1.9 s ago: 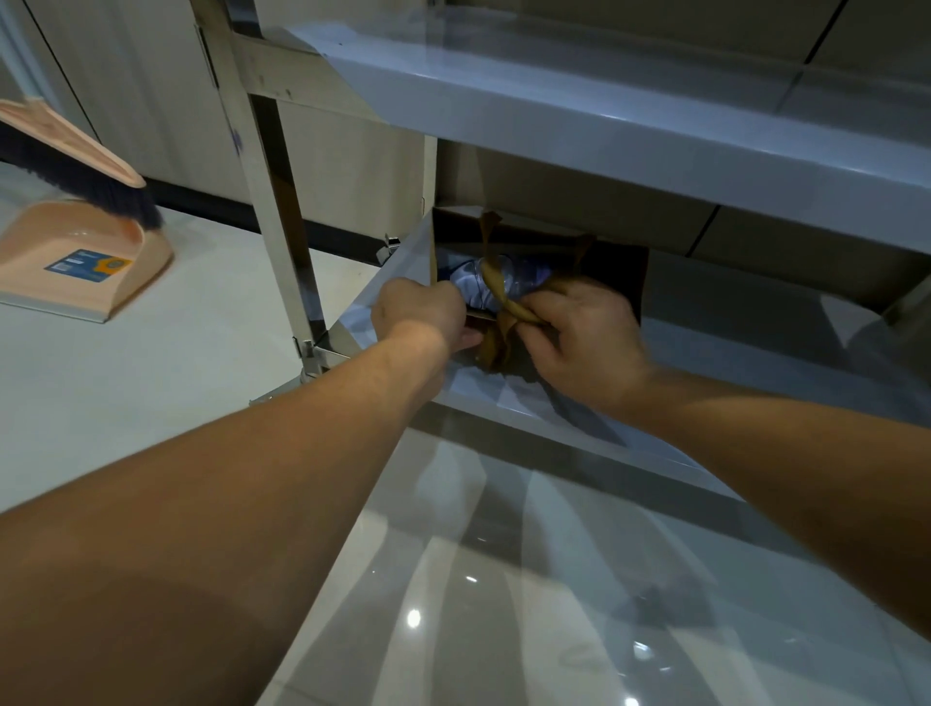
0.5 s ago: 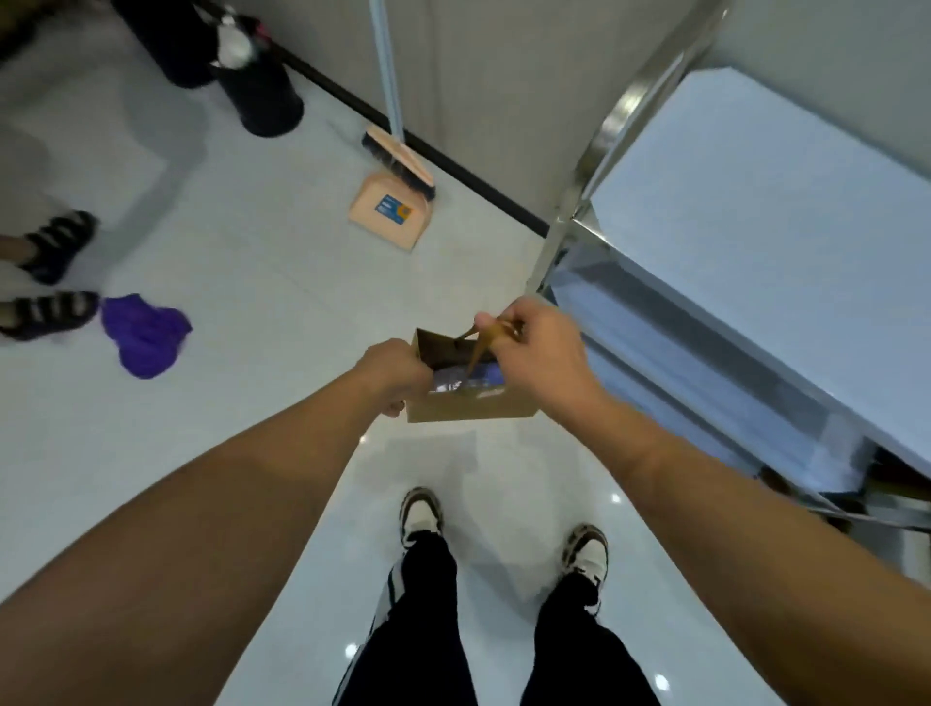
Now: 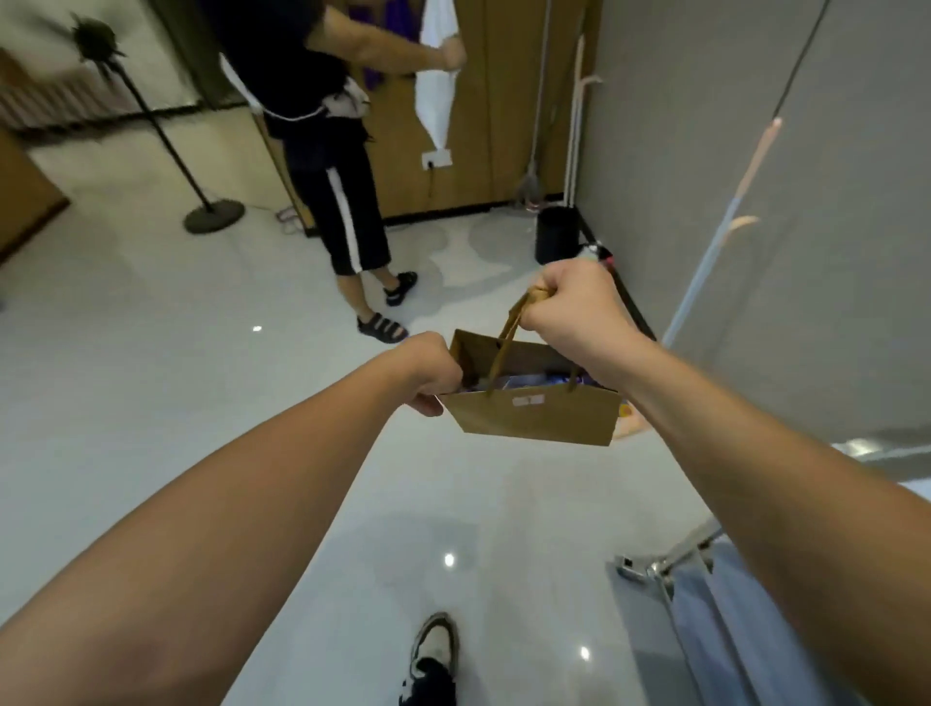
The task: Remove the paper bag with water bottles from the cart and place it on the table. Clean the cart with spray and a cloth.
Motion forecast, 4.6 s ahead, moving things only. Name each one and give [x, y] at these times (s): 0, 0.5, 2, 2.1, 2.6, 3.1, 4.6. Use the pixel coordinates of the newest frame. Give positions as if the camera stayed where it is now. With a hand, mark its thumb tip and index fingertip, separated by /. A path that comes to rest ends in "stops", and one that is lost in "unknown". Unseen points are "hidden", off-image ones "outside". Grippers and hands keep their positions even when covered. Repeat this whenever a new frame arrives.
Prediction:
brown paper bag with water bottles: [529, 396] outside hidden hidden hidden hidden hidden
left hand: [454, 383]/[450, 382] outside unknown
right hand: [534, 319]/[538, 318] outside unknown

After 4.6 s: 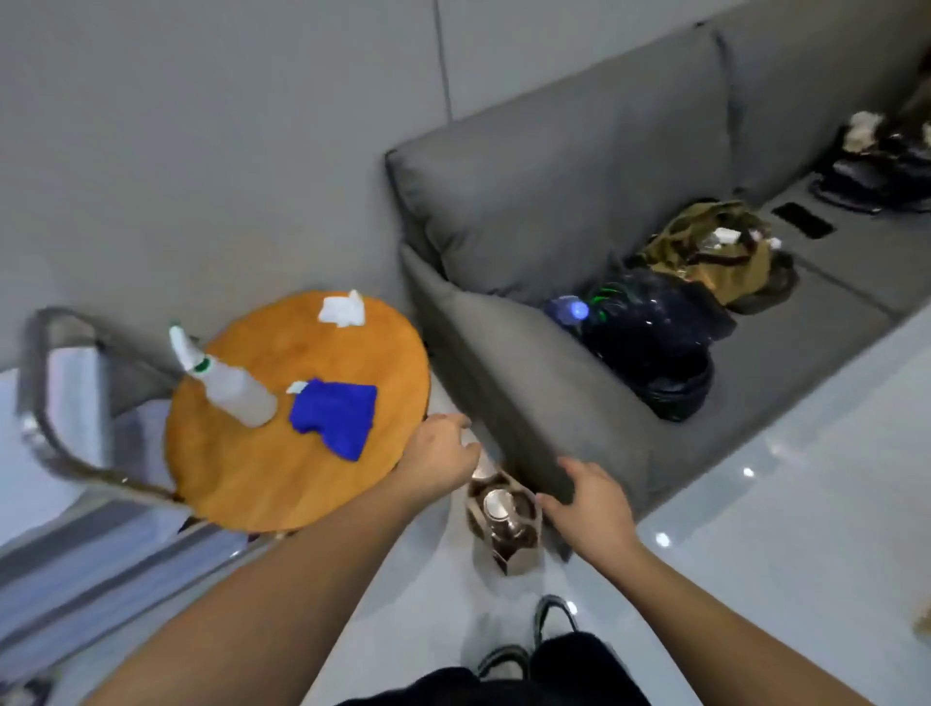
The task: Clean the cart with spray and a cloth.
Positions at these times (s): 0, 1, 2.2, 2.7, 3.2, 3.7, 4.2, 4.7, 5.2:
white spray bottle with green nozzle: [230, 386] [230, 386] [131, 397] outside outside outside outside outside outside
left hand: [474, 445]/[467, 429] [69, 447]/[64, 436] [20, 395]/[39, 386] outside outside outside outside outside outside
right hand: [538, 495]/[557, 459] [219, 451]/[246, 416] [56, 358]/[40, 336] outside outside outside outside outside outside

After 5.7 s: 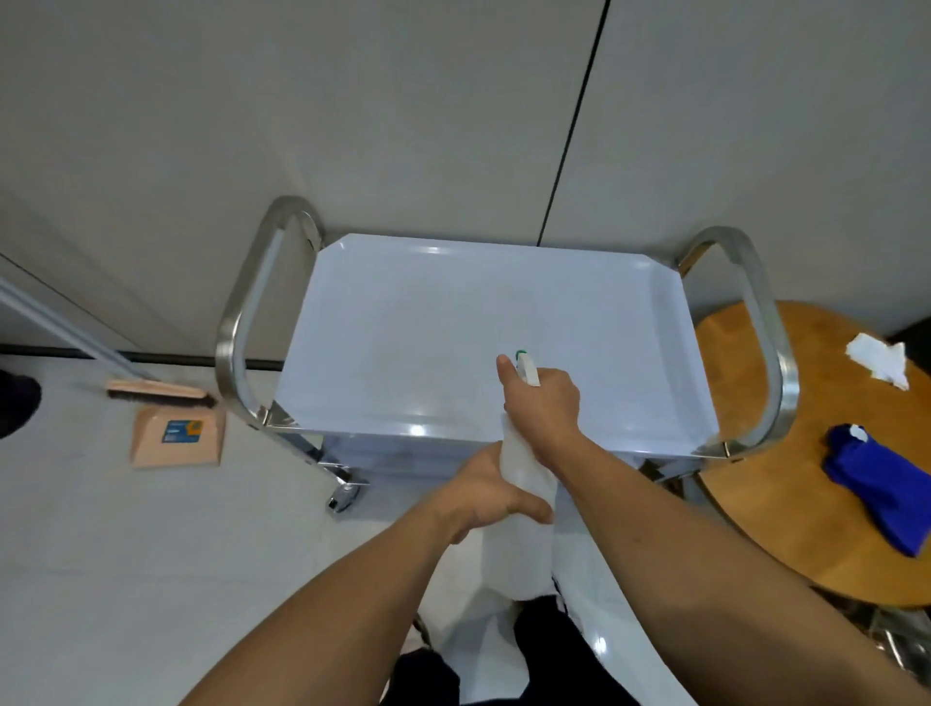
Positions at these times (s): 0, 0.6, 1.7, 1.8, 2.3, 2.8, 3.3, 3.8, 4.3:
white spray bottle with green nozzle: [522, 483] [378, 474] [374, 574] [372, 564] [365, 545] [401, 519] [487, 514] [566, 520] [546, 565]
left hand: [558, 516]/[540, 464] [411, 503]/[396, 450] [404, 603]/[392, 551] [397, 590]/[386, 541] [387, 569]/[378, 526] [418, 545]/[409, 507] [506, 542]/[494, 499] [584, 549]/[569, 504] [561, 596]/[549, 553]
right hand: [501, 354]/[507, 399] [334, 354]/[349, 393] [348, 486]/[355, 507] [347, 481]/[354, 503] [362, 466]/[360, 493] [399, 446]/[396, 474] [496, 443]/[493, 473] [580, 452]/[571, 473] [555, 498]/[552, 518]

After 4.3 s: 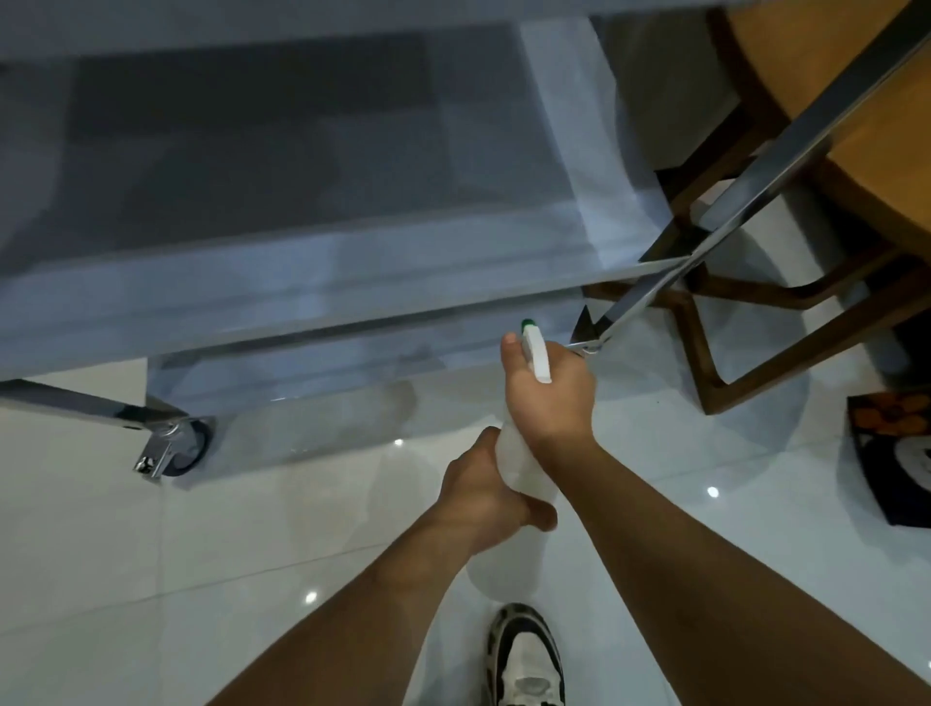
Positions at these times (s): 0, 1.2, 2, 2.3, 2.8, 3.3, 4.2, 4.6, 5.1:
white spray bottle with green nozzle: [521, 466] [471, 401] [340, 429] [309, 444] [308, 489] [270, 670] hidden hidden outside
left hand: [561, 516]/[523, 443] [495, 429]/[466, 386] [368, 455]/[336, 415] [336, 474]/[305, 425] [341, 520]/[299, 472] outside/[246, 587] unknown
right hand: [512, 329]/[513, 371] [445, 324]/[453, 342] [264, 370]/[280, 387] [227, 389]/[245, 406] [229, 439]/[254, 449] [87, 625]/[162, 574] unknown

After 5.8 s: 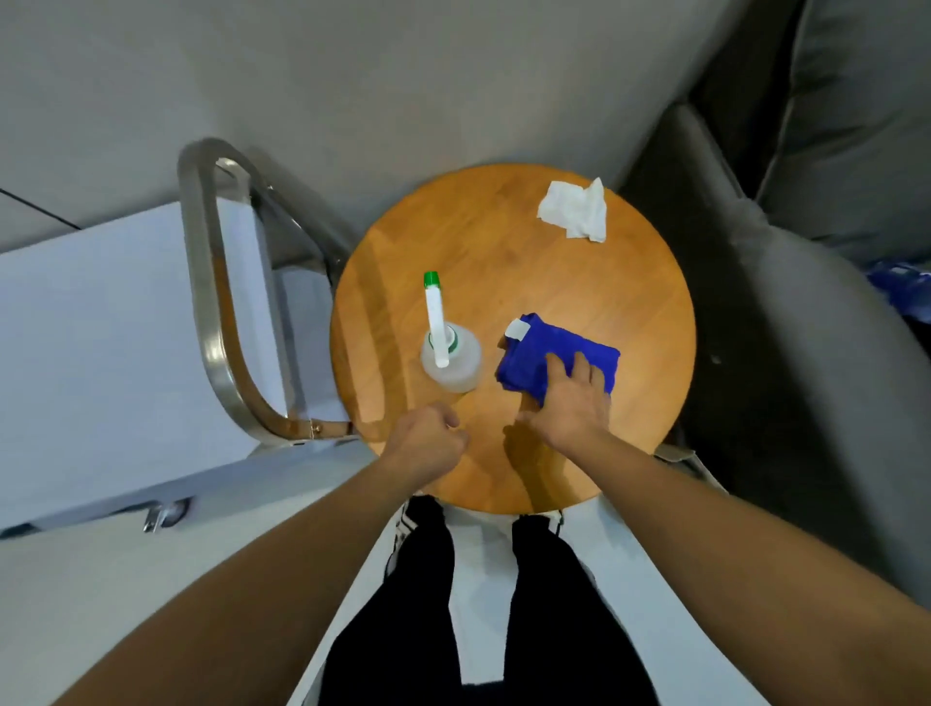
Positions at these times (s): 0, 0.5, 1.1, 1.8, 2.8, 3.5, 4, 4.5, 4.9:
blue cleaning cloth: [557, 361] [545, 416] [245, 600] [110, 454] [202, 429] [203, 395] [214, 320] [209, 231] [207, 245]
left hand: [471, 428]/[459, 424] [459, 490]/[453, 495] [195, 613]/[191, 605] [51, 495]/[73, 461] [145, 438]/[112, 339] [146, 434]/[124, 325] stops
right hand: [521, 409]/[553, 358] [548, 447]/[556, 414] [239, 621]/[210, 606] [39, 433]/[82, 427] [137, 445]/[174, 393] [135, 406]/[172, 346] [148, 327]/[181, 274] [146, 247]/[174, 201] [145, 262]/[175, 215]

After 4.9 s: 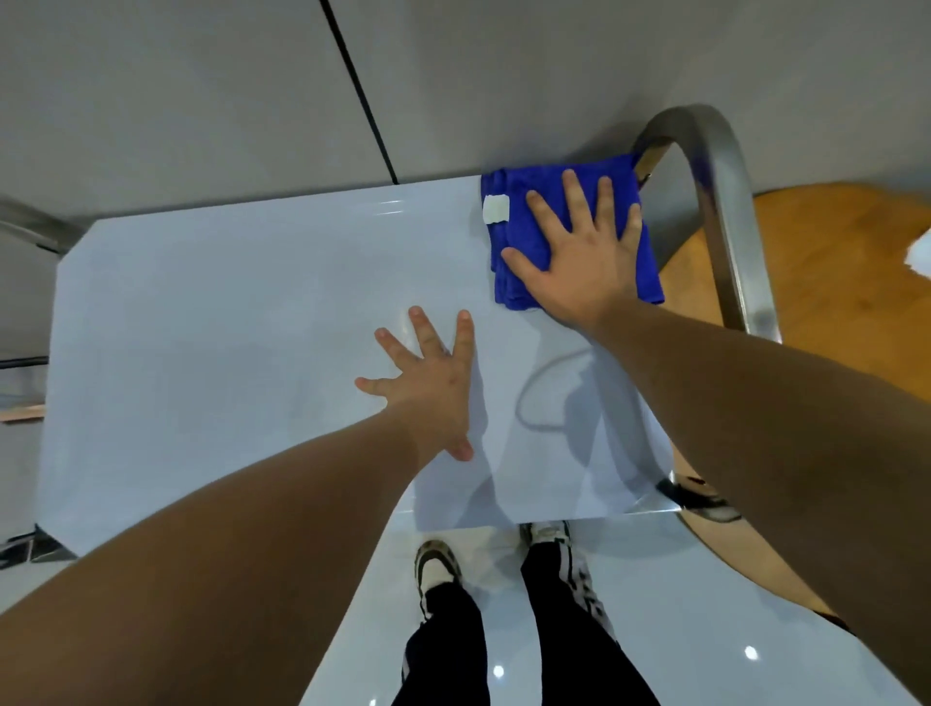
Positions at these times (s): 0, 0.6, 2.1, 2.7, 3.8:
blue cleaning cloth: [569, 236] [596, 457] [464, 232] [463, 230] [357, 464]
left hand: [473, 458]/[460, 314] [470, 457]/[461, 305] [389, 387]/[356, 267] [389, 389]/[356, 268] [293, 314]/[282, 266]
right hand: [511, 248]/[540, 192] [536, 469]/[572, 406] [394, 243]/[431, 186] [393, 235]/[433, 182] [277, 468]/[316, 395]

